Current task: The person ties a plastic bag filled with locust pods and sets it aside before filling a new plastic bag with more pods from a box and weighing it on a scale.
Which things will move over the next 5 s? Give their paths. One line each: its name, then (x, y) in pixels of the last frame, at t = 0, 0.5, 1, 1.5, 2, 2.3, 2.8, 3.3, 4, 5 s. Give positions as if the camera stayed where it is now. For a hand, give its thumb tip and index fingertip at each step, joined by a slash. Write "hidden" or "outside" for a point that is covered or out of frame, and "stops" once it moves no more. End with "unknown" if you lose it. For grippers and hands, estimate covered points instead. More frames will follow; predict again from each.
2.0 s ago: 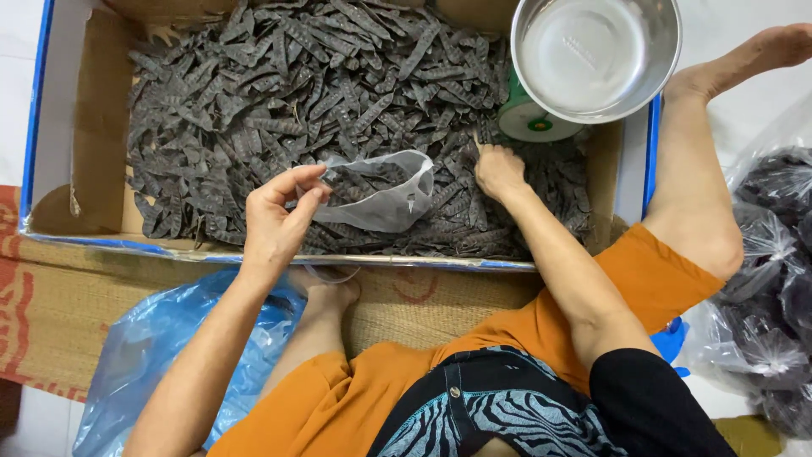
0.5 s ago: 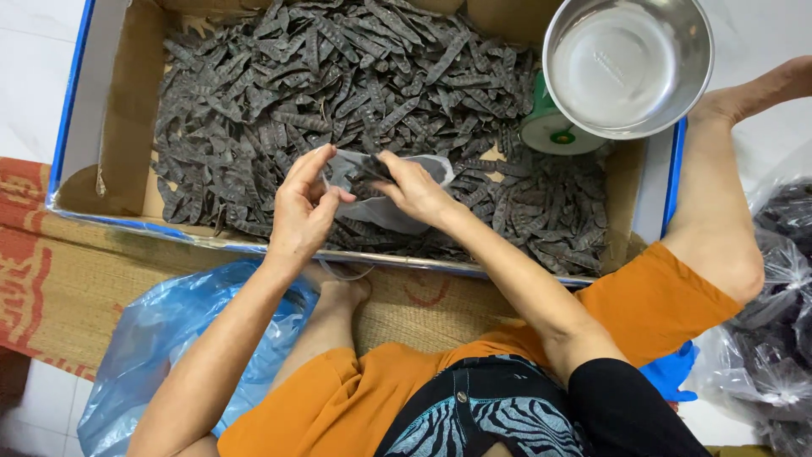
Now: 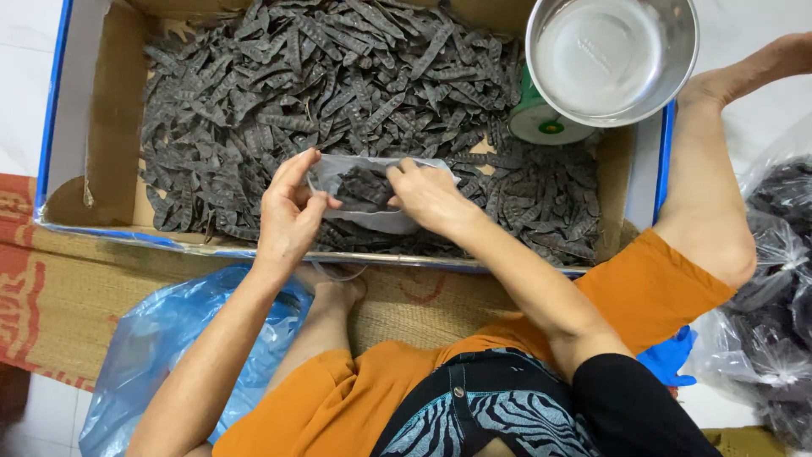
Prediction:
clear plastic bag: (378, 197) (370, 186) (368, 188) (370, 186) (372, 188) (371, 189) (372, 190) (380, 188) (367, 190) (368, 168)
handful of dark locust pods: hidden hidden hidden hidden hidden hidden (479, 141) (452, 95) (364, 185) hidden
right hand: (385, 206)/(390, 178) (453, 151)/(452, 135) (475, 154)/(473, 143) (464, 184)/(465, 165) (445, 183)/(454, 154) (447, 188)/(453, 161) (474, 161)/(478, 148) (436, 114)/(439, 99) (380, 205)/(378, 183) (417, 170)/(415, 164)

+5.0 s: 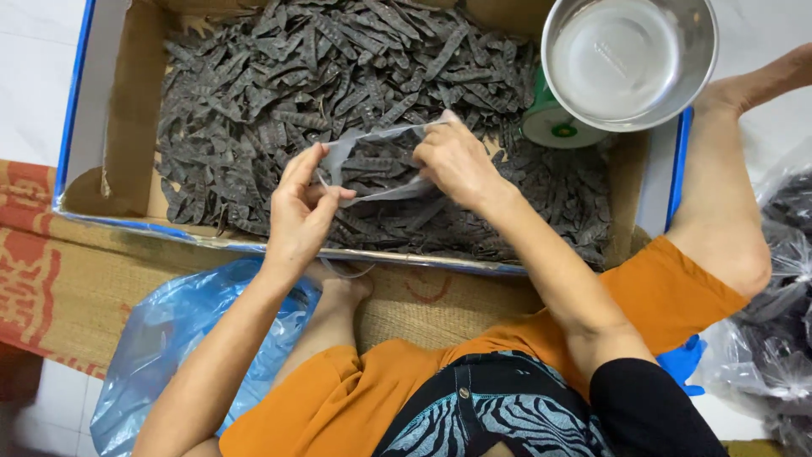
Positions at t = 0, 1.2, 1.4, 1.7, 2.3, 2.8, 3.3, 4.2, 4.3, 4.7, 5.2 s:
handful of dark locust pods: hidden hidden hidden hidden hidden (481, 172) (480, 132) hidden hidden hidden hidden
right hand: (426, 168)/(425, 162) (459, 182)/(460, 159) (477, 168)/(480, 157) (494, 159)/(499, 150) (474, 197)/(478, 155) (491, 171)/(483, 157) (466, 144)/(467, 119) (467, 156)/(472, 147) (463, 170)/(473, 160) (468, 180)/(471, 160) (470, 164)/(477, 154)

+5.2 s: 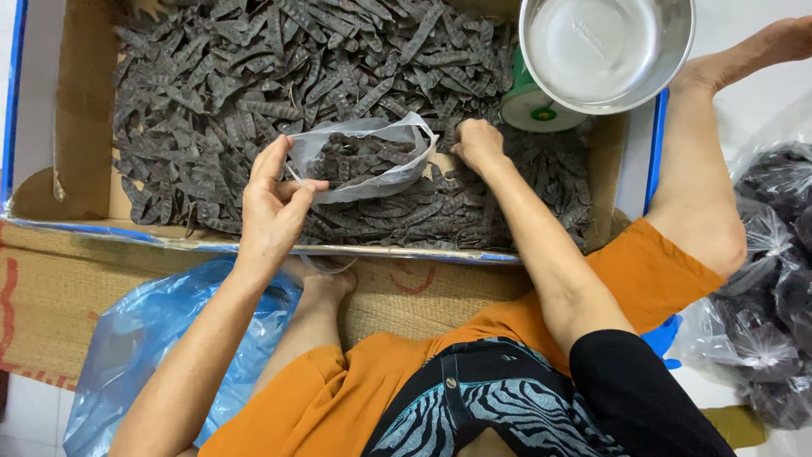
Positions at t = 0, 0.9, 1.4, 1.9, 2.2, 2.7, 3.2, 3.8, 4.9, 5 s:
handful of dark locust pods: hidden hidden hidden hidden hidden (472, 120) (386, 105) (339, 134) hidden hidden
right hand: (453, 152)/(460, 141) (461, 137)/(472, 119) (463, 148)/(466, 141) (469, 178)/(455, 127) (473, 177)/(454, 149) (476, 150)/(479, 129) (383, 170)/(372, 154) (347, 168)/(335, 156) (481, 155)/(478, 141) (484, 177)/(484, 148)

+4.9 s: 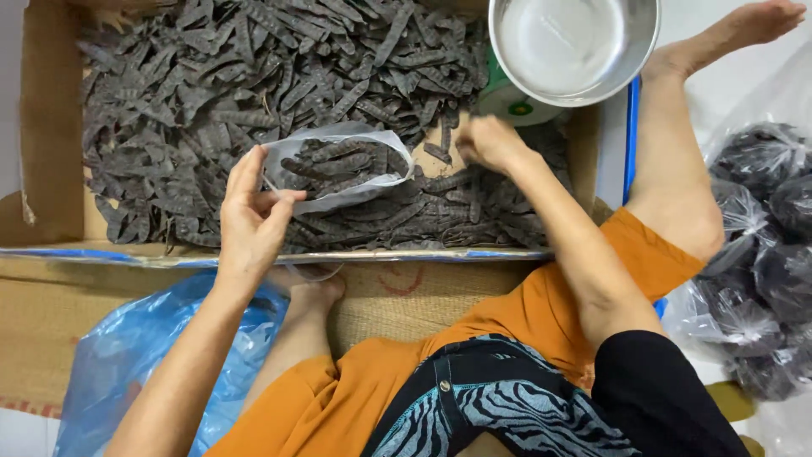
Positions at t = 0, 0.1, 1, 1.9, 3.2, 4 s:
handful of dark locust pods: hidden hidden hidden (413, 197) (315, 172) hidden
right hand: (459, 154)/(456, 140) (465, 175)/(463, 147) (422, 189)/(413, 167) (419, 207)/(417, 182) (333, 177)/(320, 157) (449, 174)/(451, 150)

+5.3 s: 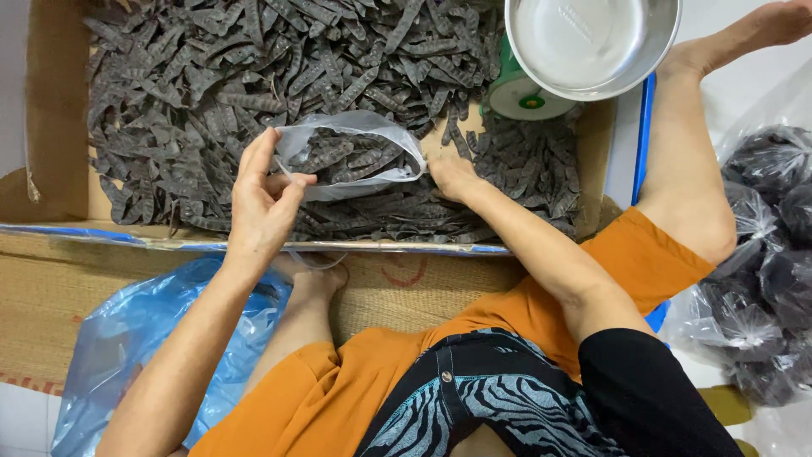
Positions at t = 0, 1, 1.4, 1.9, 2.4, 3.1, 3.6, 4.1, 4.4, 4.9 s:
clear plastic bag: (349, 156) (345, 161) (344, 163) (338, 162) (342, 161) (330, 172) stops
handful of dark locust pods: hidden (484, 102) (353, 142) (329, 155) hidden hidden hidden hidden hidden hidden
handful of dark locust pods: hidden hidden hidden hidden hidden hidden hidden hidden (460, 141) (335, 145)
left hand: (296, 181)/(271, 127) (298, 182)/(273, 130) (299, 181)/(273, 129) (299, 183)/(274, 130) (295, 184)/(270, 130) (277, 180)/(249, 127) (278, 181)/(249, 128) (278, 183)/(251, 130) stops
right hand: (436, 191)/(432, 160) (486, 108)/(488, 101) (380, 128)/(382, 121) (356, 159)/(339, 130) (395, 161)/(412, 154) (439, 166)/(454, 155) (451, 145)/(456, 133) (457, 152)/(467, 139) (460, 146)/(462, 136) (348, 161)/(336, 142)

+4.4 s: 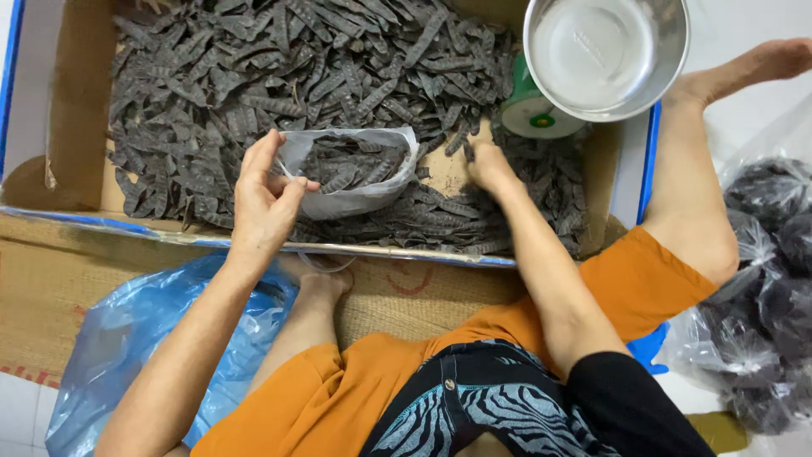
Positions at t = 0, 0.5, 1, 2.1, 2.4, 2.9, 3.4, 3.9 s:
handful of dark locust pods: (468, 152) (358, 143) hidden hidden hidden hidden hidden hidden
handful of dark locust pods: hidden hidden hidden hidden (456, 159) (439, 106) (338, 165) hidden
left hand: (298, 180)/(276, 126) (302, 182)/(281, 128) (300, 182)/(278, 128) (299, 180)/(278, 128) (298, 181)/(276, 130) (302, 182)/(281, 129) (301, 183)/(280, 133) (346, 209)/(325, 148)
right hand: (468, 157)/(471, 147) (369, 159)/(360, 140) (467, 154)/(470, 141) (454, 208)/(458, 179) (463, 176)/(465, 166) (430, 118)/(428, 112) (348, 152)/(351, 128) (364, 192)/(359, 175)

